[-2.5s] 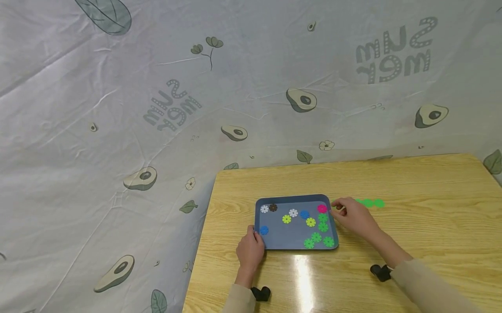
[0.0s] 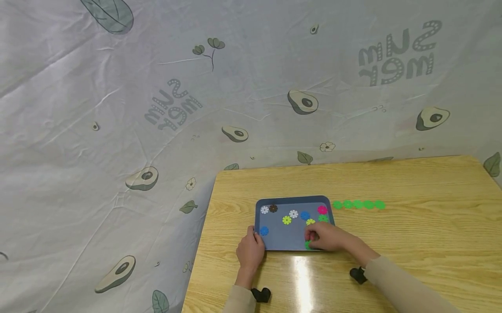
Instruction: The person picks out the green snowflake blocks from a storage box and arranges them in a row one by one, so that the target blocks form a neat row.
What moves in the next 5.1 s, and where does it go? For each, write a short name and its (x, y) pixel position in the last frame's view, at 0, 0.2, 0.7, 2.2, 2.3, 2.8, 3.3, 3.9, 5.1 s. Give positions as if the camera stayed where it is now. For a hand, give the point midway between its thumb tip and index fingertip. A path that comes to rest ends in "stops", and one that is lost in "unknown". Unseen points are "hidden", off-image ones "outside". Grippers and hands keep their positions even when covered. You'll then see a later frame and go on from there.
green snowflake block: (308, 244) (310, 240) (321, 221) (390, 202) (390, 202) (390, 204) (389, 204) hidden (391, 205)
right hand: (313, 243) (314, 238) (326, 221) (397, 200) (397, 200) (397, 203) (397, 202) (376, 202) (317, 231)

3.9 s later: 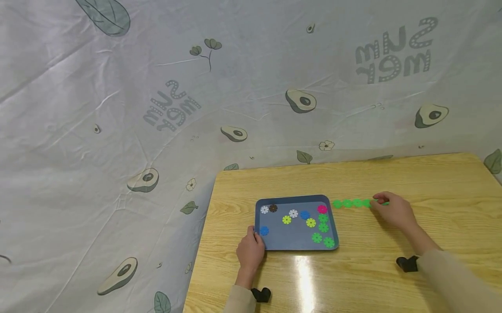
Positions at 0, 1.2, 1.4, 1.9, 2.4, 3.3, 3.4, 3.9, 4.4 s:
green snowflake block: (317, 237) (317, 237) (317, 237) (314, 238) (315, 237) (319, 222) (321, 217) (349, 200) (383, 195)
right hand: (376, 200) (317, 230) (317, 235) (318, 237) (319, 240) (322, 219) (325, 214) (353, 198) (388, 191)

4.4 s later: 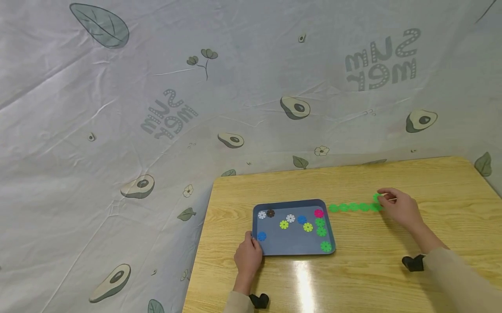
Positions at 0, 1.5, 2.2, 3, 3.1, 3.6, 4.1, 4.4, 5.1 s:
green snowflake block: (377, 197) (395, 204) stops
right hand: (382, 194) (402, 202) (401, 202) (348, 210) (343, 211) (322, 218) (316, 222) (320, 222) (322, 220)

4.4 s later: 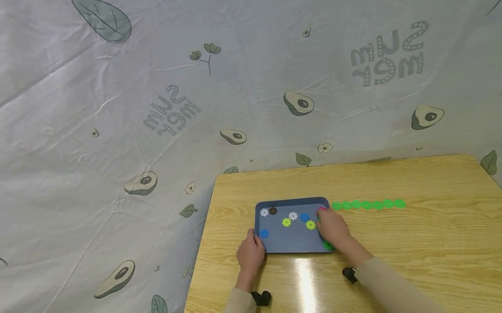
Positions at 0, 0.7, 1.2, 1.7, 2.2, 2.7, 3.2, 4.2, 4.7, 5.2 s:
green snowflake block: hidden hidden hidden (319, 210) (359, 190) (401, 190) (412, 200) stops
right hand: (323, 220) (325, 218) (324, 219) (324, 210) (362, 190) (408, 189) (422, 199) (423, 203) (414, 202) (373, 198)

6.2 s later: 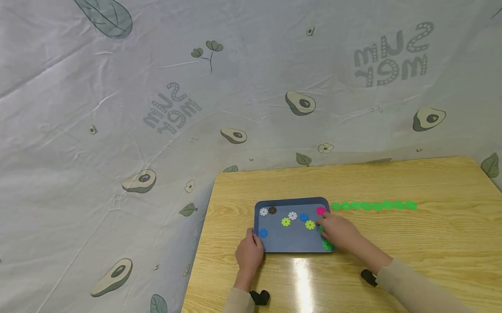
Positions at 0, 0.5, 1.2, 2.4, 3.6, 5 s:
green snowflake block: (322, 230) (322, 230) (324, 231) (347, 198) (425, 203) (426, 205)
right hand: (323, 230) (325, 231) (330, 229) (352, 197) (434, 202) (365, 211)

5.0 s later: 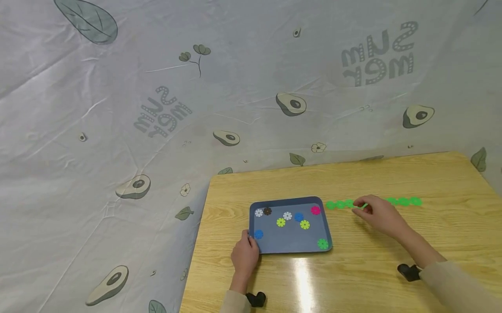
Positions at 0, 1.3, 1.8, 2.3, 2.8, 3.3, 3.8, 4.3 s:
green snowflake block: (322, 244) (320, 243) (321, 243) (320, 235) (334, 206) (394, 180) (423, 188) hidden
right hand: (357, 209) (324, 243) (325, 246) (323, 241) (341, 207) (401, 183) (428, 188) unknown

